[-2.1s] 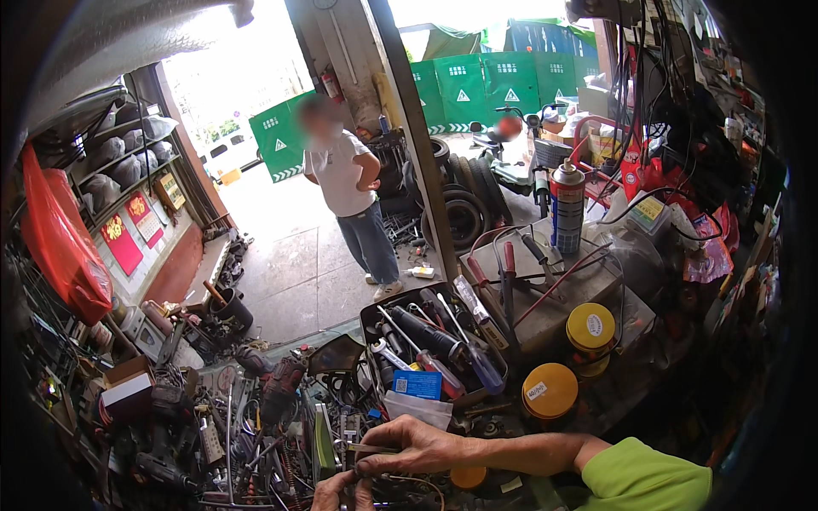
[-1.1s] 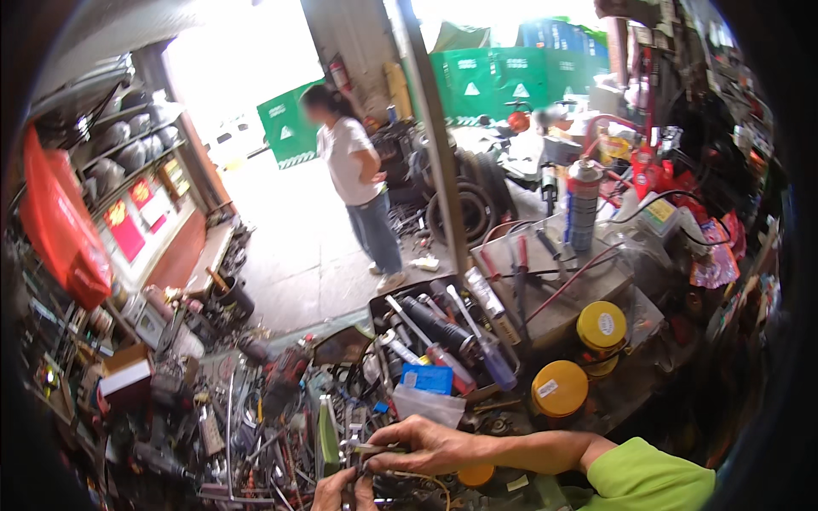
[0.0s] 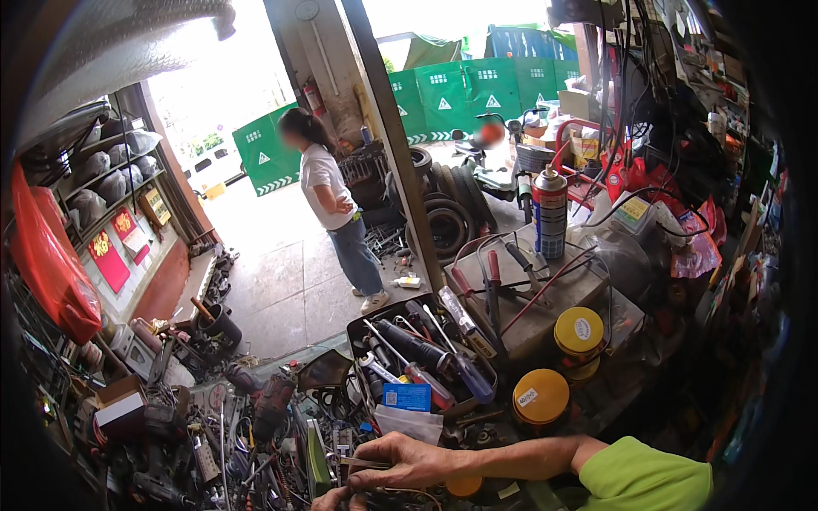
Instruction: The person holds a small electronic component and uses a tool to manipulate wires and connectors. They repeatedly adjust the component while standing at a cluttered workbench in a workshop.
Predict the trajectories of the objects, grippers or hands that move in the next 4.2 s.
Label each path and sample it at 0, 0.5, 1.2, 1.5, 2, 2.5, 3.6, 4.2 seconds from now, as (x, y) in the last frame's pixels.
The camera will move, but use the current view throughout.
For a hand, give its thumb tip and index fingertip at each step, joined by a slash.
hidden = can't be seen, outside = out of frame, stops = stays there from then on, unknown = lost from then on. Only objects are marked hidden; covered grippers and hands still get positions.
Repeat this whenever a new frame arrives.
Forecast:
small metal ratchet wrench: (357, 462) (356, 467) (356, 463) (355, 468) (358, 464) (359, 470) (353, 484) (355, 500)
black lever component with wire: (345, 493) (345, 494) (344, 494) (344, 497) (340, 497) (341, 499) outside outside
left hand: (357, 489)/(346, 485) (355, 489)/(345, 486) (355, 488)/(343, 485) (354, 490)/(343, 486) (350, 491)/(339, 486) (350, 491)/(335, 482) (347, 501)/(337, 490) outside/(340, 509)
right hand: (353, 481)/(350, 479) (355, 480)/(354, 479) (358, 483)/(349, 478) (355, 482)/(358, 480) (354, 479)/(351, 476) (357, 484)/(354, 481) (352, 495)/(357, 492) outside/(362, 508)

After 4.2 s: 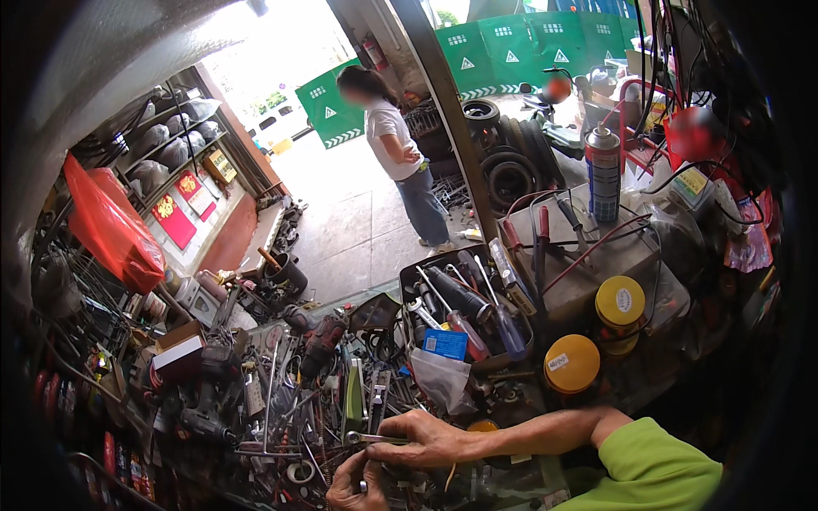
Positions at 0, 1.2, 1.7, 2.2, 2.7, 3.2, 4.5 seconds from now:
small metal ratchet wrench: (377, 438) (381, 426) (382, 425) (389, 415) (389, 424) (387, 421) (380, 425)
black lever component with wire: (360, 465) (360, 448) stops
left hand: (370, 455)/(362, 445) (368, 436)/(362, 430) (376, 438)/(367, 432) stops
right hand: (372, 450)/(383, 447) (377, 437)/(375, 423) (380, 438)/(384, 427) (379, 431)/(382, 421) (396, 438)/(391, 437) (394, 439)/(387, 436) (372, 434)/(390, 437)

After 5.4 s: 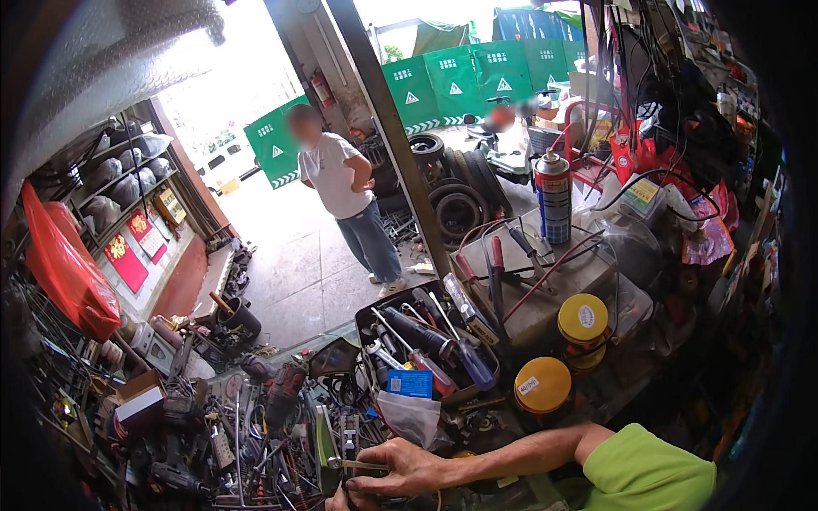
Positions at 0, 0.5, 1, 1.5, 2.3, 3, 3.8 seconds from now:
small metal ratchet wrench: (357, 465) (358, 466) (359, 468) (360, 464) (356, 478) (348, 487) (348, 487)
black lever component with wire: (346, 488) (346, 492) (353, 494) (345, 496) (344, 498) (341, 505) (347, 500)
left hand: (356, 486)/(350, 481) (359, 486)/(348, 481) (363, 488)/(350, 478) (356, 500)/(331, 490) (347, 486)/(344, 478) (348, 498)/(348, 486) (351, 499)/(350, 486)

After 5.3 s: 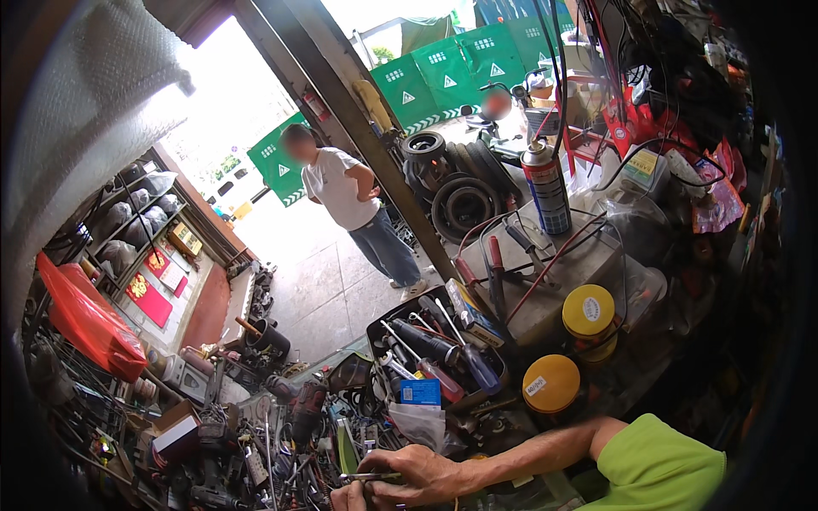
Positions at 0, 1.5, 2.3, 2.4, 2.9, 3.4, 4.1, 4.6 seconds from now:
small metal ratchet wrench: (368, 477) (388, 470) (383, 470) (381, 472) stops
black lever component with wire: (364, 493) (353, 483) (351, 483) (348, 480) (350, 483) (359, 489) (348, 482) (354, 482)
left hand: (377, 486)/(365, 478) (358, 483)/(354, 466) (356, 484)/(356, 468) (354, 484)/(352, 467) (353, 483)/(353, 471) (362, 492)/(358, 473) (355, 482)/(350, 468) (353, 486)/(355, 471)
right hand: (371, 482)/(366, 469) (392, 472)/(390, 467) (381, 477)/(394, 465) (376, 478)/(385, 474) (376, 481)/(399, 475) (382, 483)/(404, 463) (372, 482)/(386, 487) (379, 481)/(399, 464)

